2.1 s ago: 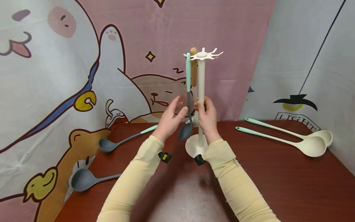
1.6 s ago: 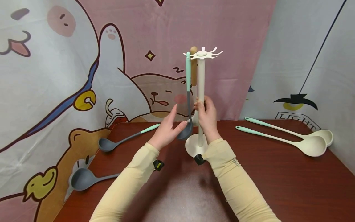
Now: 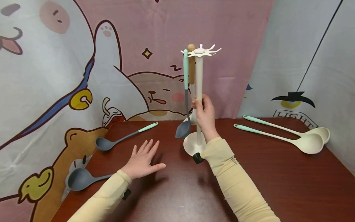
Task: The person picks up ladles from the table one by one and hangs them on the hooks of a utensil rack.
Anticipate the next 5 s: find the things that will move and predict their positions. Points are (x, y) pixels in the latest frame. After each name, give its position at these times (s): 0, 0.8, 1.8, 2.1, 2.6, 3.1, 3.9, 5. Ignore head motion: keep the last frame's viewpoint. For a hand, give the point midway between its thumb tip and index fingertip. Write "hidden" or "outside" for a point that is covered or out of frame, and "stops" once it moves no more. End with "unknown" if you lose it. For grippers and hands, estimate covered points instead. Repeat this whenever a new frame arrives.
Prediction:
left hand: (163, 153) (145, 159) (137, 166) (135, 170) (135, 173) (136, 175) (135, 175) (138, 168)

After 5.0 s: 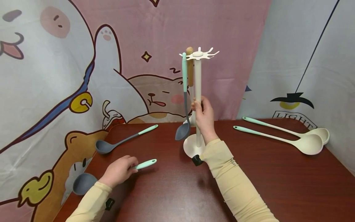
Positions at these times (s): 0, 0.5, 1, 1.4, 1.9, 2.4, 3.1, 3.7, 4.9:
grey ladle with mint handle: (111, 175) (113, 174) (122, 167) (130, 160) (142, 153) (149, 147) (156, 141) (161, 137) (172, 122)
left hand: (138, 171) (140, 167) (145, 160) (148, 152) (155, 143) (161, 137) (167, 129) (169, 125) (177, 108)

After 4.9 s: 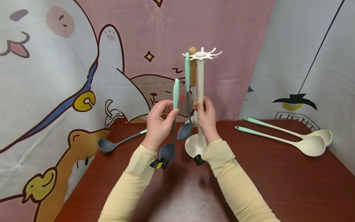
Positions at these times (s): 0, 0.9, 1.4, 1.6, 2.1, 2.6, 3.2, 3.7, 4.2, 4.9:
grey ladle with mint handle: (174, 121) (177, 111) (179, 106) (180, 105) (183, 104) (185, 105) (186, 105) stops
left hand: (180, 108) (181, 95) (183, 88) (185, 87) (188, 85) (191, 87) (192, 87) (192, 89) (182, 97) (160, 114)

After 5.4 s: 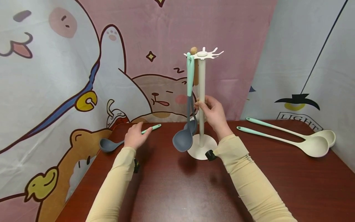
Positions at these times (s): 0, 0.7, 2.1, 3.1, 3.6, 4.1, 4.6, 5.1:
grey ladle with mint handle: (189, 105) (189, 105) (185, 99) (183, 96) stops
left hand: (148, 125) (137, 130) (134, 136) (135, 137) (137, 138) (135, 140) (134, 142) (138, 137)

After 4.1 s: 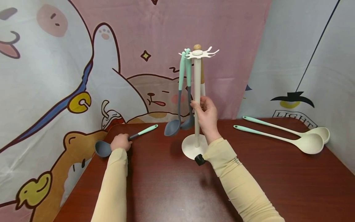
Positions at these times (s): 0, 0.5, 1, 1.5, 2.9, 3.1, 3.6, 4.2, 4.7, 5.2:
grey ladle with mint handle: (128, 139) (128, 142) (131, 138) (135, 133) (146, 125) (147, 123) (148, 116) (153, 108) (161, 104) (172, 103)
left hand: (131, 141) (130, 143) (134, 138) (138, 134) (148, 128) (149, 127) (151, 121) (156, 115) (166, 113) (174, 112)

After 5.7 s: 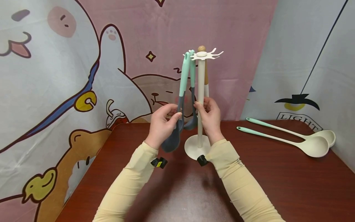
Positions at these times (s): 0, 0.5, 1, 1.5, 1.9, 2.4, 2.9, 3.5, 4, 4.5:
grey ladle with mint handle: (180, 104) (184, 106) (188, 106) (194, 103) stops
left hand: (183, 112) (187, 113) (190, 113) (178, 86) (174, 68) (184, 56) (190, 54) (193, 55) stops
right hand: (199, 100) (199, 100) (199, 100) (200, 101) (200, 101) (200, 101) (200, 101) (201, 103) (211, 110) (225, 118)

